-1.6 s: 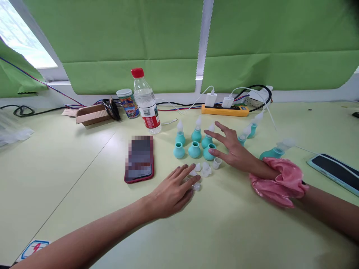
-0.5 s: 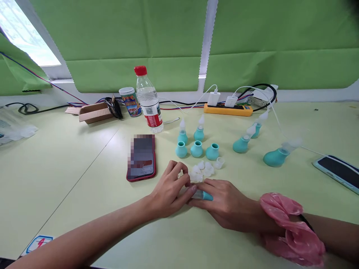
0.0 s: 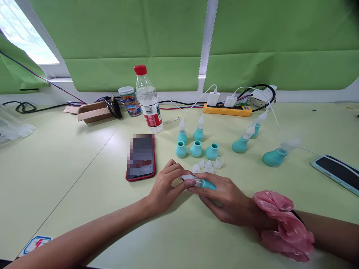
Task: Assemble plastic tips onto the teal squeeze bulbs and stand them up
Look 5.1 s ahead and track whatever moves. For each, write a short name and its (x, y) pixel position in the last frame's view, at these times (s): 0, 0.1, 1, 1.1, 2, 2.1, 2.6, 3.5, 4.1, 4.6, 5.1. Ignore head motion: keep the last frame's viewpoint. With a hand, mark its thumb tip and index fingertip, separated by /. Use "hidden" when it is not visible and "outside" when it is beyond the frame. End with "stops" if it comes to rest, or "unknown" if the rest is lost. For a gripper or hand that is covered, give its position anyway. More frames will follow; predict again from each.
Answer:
teal squeeze bulb: (209, 185) (209, 185) (215, 189) (215, 187) (213, 190) (213, 190) (212, 190) (212, 189) (212, 189) (212, 190) (216, 197)
white plastic tip: (188, 178) (187, 177) (183, 172) (182, 171) hidden hidden hidden hidden hidden hidden hidden
left hand: (194, 183)/(195, 177) (194, 182)/(195, 176) (184, 175)/(190, 165) (185, 175)/(191, 165) (185, 181)/(191, 182) (186, 180)/(190, 182) (195, 188)/(194, 182) (190, 185)/(195, 183) (188, 184)/(191, 184) (187, 180)/(189, 185) (189, 186)/(189, 192)
right hand: (204, 196)/(188, 190) (205, 195)/(188, 190) (203, 189)/(200, 178) (203, 187)/(201, 177) (201, 188)/(202, 181) (201, 189)/(201, 182) (201, 190)/(200, 182) (201, 184)/(203, 182) (200, 186)/(203, 183) (202, 187)/(202, 183) (205, 191)/(205, 188)

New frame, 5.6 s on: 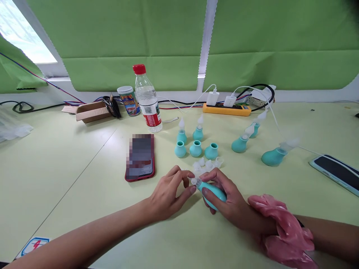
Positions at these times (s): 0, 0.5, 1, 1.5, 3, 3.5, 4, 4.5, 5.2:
teal squeeze bulb: (214, 194) (214, 196) (212, 209) (213, 206) (227, 153) stops
teal squeeze bulb: (239, 145) (239, 145) (239, 145) (239, 145) (239, 145) (239, 145) (239, 145) (232, 163) (220, 195)
white plastic tip: (250, 129) (250, 129) (250, 129) (250, 129) hidden hidden (249, 133) (229, 153) (194, 189)
left hand: (194, 188)/(195, 182) (182, 179)/(187, 181) (184, 171)/(189, 163) (202, 206)/(187, 208) (187, 182)/(196, 170) (181, 180)/(197, 168) (181, 174)/(185, 173) (184, 177)/(189, 172) (194, 192)/(193, 194)
right hand: (203, 189)/(204, 187) (203, 193)/(202, 187) (201, 219)/(192, 201) (200, 211)/(198, 198) (229, 152)/(230, 149) (232, 135)/(228, 121) (246, 138)/(246, 135) unknown

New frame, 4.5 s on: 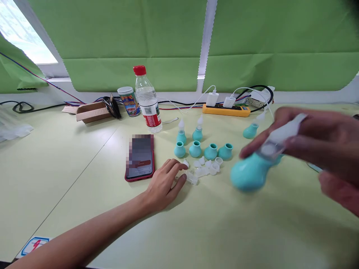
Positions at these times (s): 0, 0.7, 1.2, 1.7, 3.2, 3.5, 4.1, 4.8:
teal squeeze bulb: (231, 163) (219, 194) (223, 189) (221, 203) (215, 207) (215, 215) (214, 234) (214, 242)
white plastic tip: (228, 154) (193, 188) (186, 166) (183, 164) stops
left hand: (184, 177)/(188, 172) (194, 192)/(193, 194) (181, 174)/(192, 169) (193, 189)/(200, 181) (182, 169)/(187, 167) (201, 215)/(204, 196) (205, 232)/(191, 231) (212, 259)/(192, 238)

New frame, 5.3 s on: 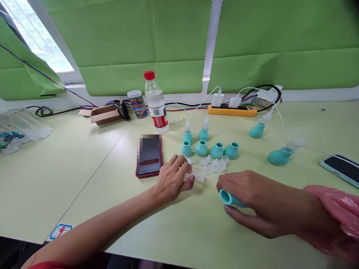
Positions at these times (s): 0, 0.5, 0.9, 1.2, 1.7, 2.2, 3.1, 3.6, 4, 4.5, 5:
teal squeeze bulb: (232, 199) (245, 124) (239, 138) stops
teal squeeze bulb: (257, 131) (257, 131) (257, 131) (257, 131) (258, 134) (257, 134) (228, 184) (226, 178) (224, 176) (218, 183) (216, 186)
teal squeeze bulb: (279, 156) (279, 156) (279, 156) (279, 156) (279, 156) (278, 149) (309, 155) stops
white plastic tip: (268, 116) hidden hidden hidden hidden hidden (201, 181) (196, 174) hidden hidden hidden
left hand: (193, 176)/(191, 176) (198, 177)/(198, 162) (198, 180)/(204, 166) (194, 181)/(206, 170) (189, 178)/(193, 171) (189, 176)/(195, 172) (196, 182)/(190, 183) (197, 181)/(183, 190) (190, 171)/(186, 173) (197, 180)/(203, 172) (197, 181)/(200, 181)
right hand: (228, 203)/(228, 204) (241, 129)/(240, 122) (234, 138)/(235, 130) (249, 127)/(253, 108) (258, 131)/(258, 126) (253, 129)/(257, 126) (222, 181)/(220, 176) (220, 185)/(215, 183) (216, 179)/(211, 173) (210, 184)/(205, 175) (211, 185)/(206, 179)

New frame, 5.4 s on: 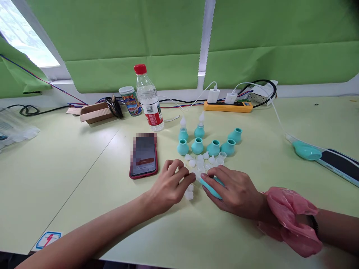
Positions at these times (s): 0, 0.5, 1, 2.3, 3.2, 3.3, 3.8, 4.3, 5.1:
teal squeeze bulb: (213, 188) (213, 190) (215, 186) (215, 208) (236, 205) (242, 183) (250, 145) (249, 143) (252, 142)
teal squeeze bulb: (183, 134) (183, 134) (183, 134) (183, 134) (183, 134) (183, 134) (183, 134) (183, 134) (245, 211)
white plastic tip: (183, 121) (183, 121) (183, 121) (183, 121) (183, 121) (183, 121) (183, 121) (193, 134) (221, 172)
left hand: (191, 179)/(195, 177) (192, 180)/(190, 183) (195, 180)/(199, 173) (195, 194)/(191, 207) (201, 183)/(201, 172) (208, 188)/(210, 169) (219, 180)/(222, 168) (193, 129)/(189, 111) (240, 179)/(230, 191)
right hand: (208, 183)/(204, 178) (207, 185)/(204, 182) (208, 185)/(205, 179) (203, 217)/(203, 207) (239, 212)/(230, 197) (244, 187)/(240, 174) (253, 144)/(259, 143) (253, 141)/(259, 140) (235, 194)/(230, 211)

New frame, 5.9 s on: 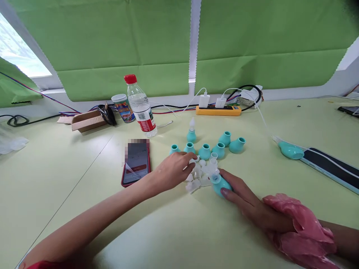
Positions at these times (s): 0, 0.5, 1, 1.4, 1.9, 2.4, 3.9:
teal squeeze bulb: (222, 187) (223, 189) (221, 185) (219, 187) (221, 186) (223, 189) (241, 170)
left hand: (194, 165)/(199, 161) (205, 178)/(207, 177) (201, 176)/(200, 176) (196, 175)/(195, 179) (201, 178)/(195, 183) (190, 161)/(190, 168) (218, 202)/(215, 172)
right hand: (219, 189)/(209, 180) (211, 194)/(214, 185) (211, 190)/(213, 178) (211, 189)/(212, 177) (213, 187)/(215, 182) (214, 195)/(216, 189) (239, 176)/(234, 172)

